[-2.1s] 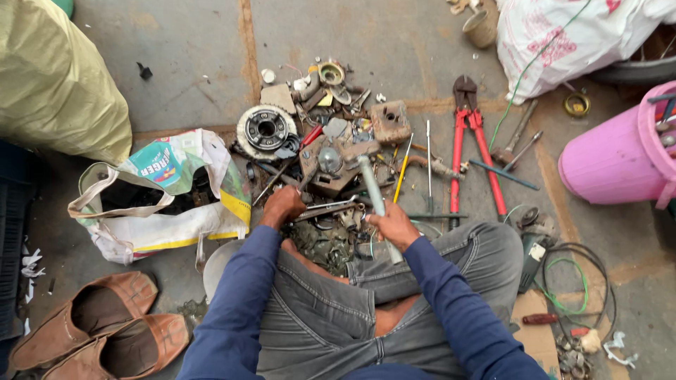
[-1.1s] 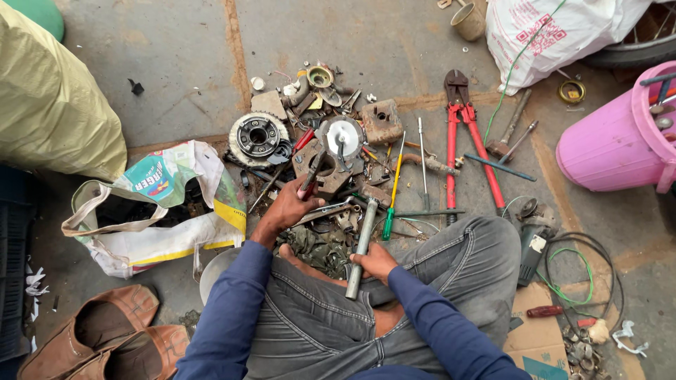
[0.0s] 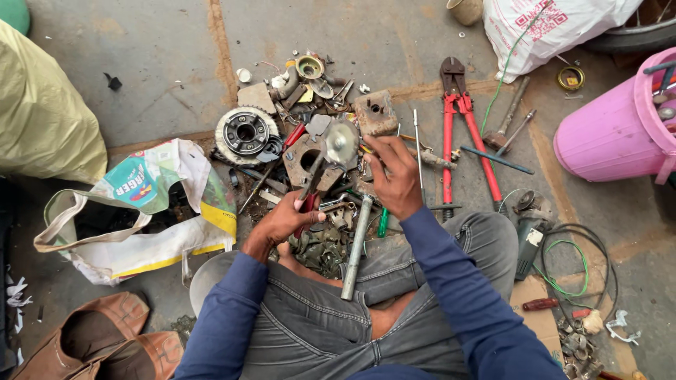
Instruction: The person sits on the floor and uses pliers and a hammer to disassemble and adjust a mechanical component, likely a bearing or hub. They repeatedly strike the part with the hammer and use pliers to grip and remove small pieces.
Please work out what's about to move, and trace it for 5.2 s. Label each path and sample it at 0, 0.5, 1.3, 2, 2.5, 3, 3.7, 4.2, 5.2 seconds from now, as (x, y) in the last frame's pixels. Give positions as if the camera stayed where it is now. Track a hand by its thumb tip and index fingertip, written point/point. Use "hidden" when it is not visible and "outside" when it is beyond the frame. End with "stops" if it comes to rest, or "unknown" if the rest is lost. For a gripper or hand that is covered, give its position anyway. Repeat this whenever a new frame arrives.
red-handled pliers: (313, 187) (320, 200) (325, 210) (320, 218) (307, 225) stops
small round metal disc component: (341, 141) (359, 155) (368, 170) (349, 205) (309, 173) (304, 173) (298, 170) stops
left hand: (324, 218)/(313, 212) (334, 227)/(324, 221) (332, 222)/(337, 223) (312, 230)/(306, 219) (311, 177)/(308, 169) (302, 169)/(298, 166) (296, 171)/(294, 169) stops
right hand: (370, 156)/(369, 140) (379, 160)/(382, 154) (386, 171)/(388, 167) (364, 201)/(363, 198) (320, 174)/(319, 169) (311, 172)/(309, 165) (304, 172)/(302, 163) stops

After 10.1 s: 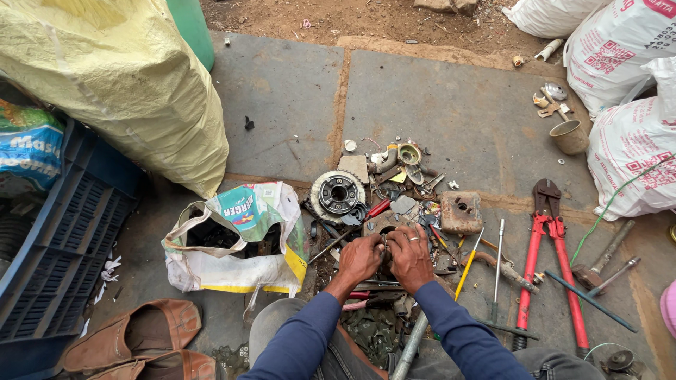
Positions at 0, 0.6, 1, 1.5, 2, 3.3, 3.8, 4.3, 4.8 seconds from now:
right hand: (397, 251)/(389, 242) (391, 248)/(385, 241) (393, 248)/(388, 241) (390, 247)/(387, 244) (389, 249)/(385, 244) (411, 314)/(409, 298) (372, 292)/(366, 301) (364, 275)/(361, 287) (381, 293)/(377, 293)

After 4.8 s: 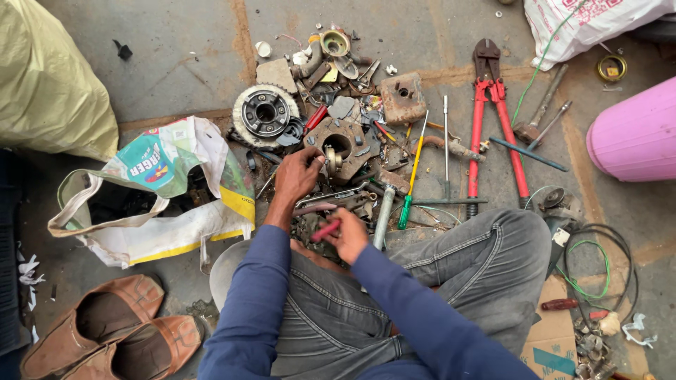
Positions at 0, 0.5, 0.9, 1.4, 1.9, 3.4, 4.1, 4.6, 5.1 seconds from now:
red-handled pliers: (325, 220) (372, 198) (365, 164) (364, 165) (361, 163) (362, 159) (355, 156) stops
right hand: (334, 208)/(331, 209) (374, 222)/(365, 202) (389, 177)/(379, 164) (382, 177)/(375, 151) (383, 174)/(380, 161) (382, 166)/(378, 154) (370, 161)/(369, 147) (382, 166)/(379, 155) (377, 151)/(371, 138)

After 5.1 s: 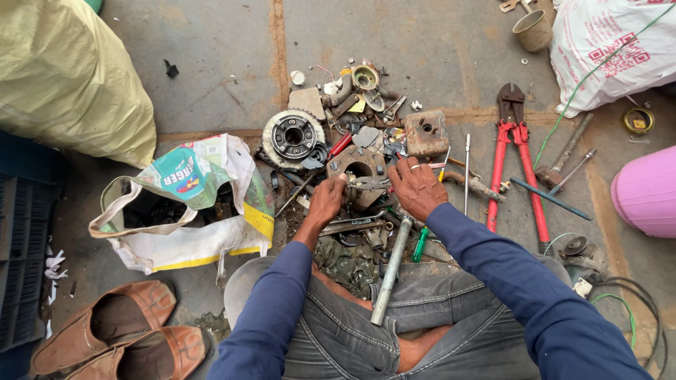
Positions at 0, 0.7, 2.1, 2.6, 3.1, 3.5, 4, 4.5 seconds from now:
red-handled pliers: (380, 184) (389, 190) (392, 201) (397, 187) (400, 187) (401, 187) (407, 194) (413, 204)
small round metal disc component: (349, 185) (350, 180) (352, 189) (349, 188) (348, 186) (347, 187) (345, 193) (343, 203)
left hand: (343, 175)/(343, 193) (348, 174)/(341, 169) (353, 183)/(347, 189) (351, 178)/(344, 197) (347, 178)/(343, 190) (346, 175)/(343, 187) (343, 173)/(331, 179) (352, 194)/(337, 188)
right hand: (400, 183)/(395, 170) (395, 188)/(396, 172) (389, 220)/(396, 223) (404, 193)/(399, 178) (403, 195)/(399, 182) (399, 196)/(398, 182) (404, 201)/(397, 183) (399, 223)/(388, 199)

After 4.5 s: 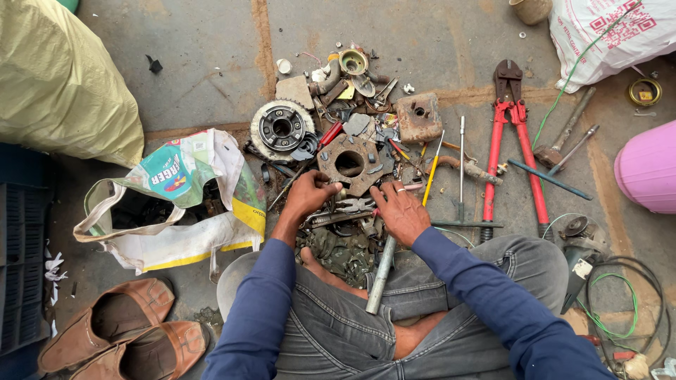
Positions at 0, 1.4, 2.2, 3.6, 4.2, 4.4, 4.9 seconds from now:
red-handled pliers: (369, 205) (338, 207) (380, 241) stops
small round metal disc component: (332, 194) (339, 184) (339, 182) (346, 185) (342, 184) (342, 184) (347, 182)
left hand: (340, 186)/(325, 180) (347, 186)/(341, 176) (339, 186)/(332, 182) (343, 183)/(336, 178) stops
right hand: (388, 213)/(376, 189) (396, 201)/(387, 184) (388, 220)/(393, 202) (362, 190)/(351, 178) (354, 182)/(350, 174) (350, 180)/(351, 177) (355, 181)/(355, 177)

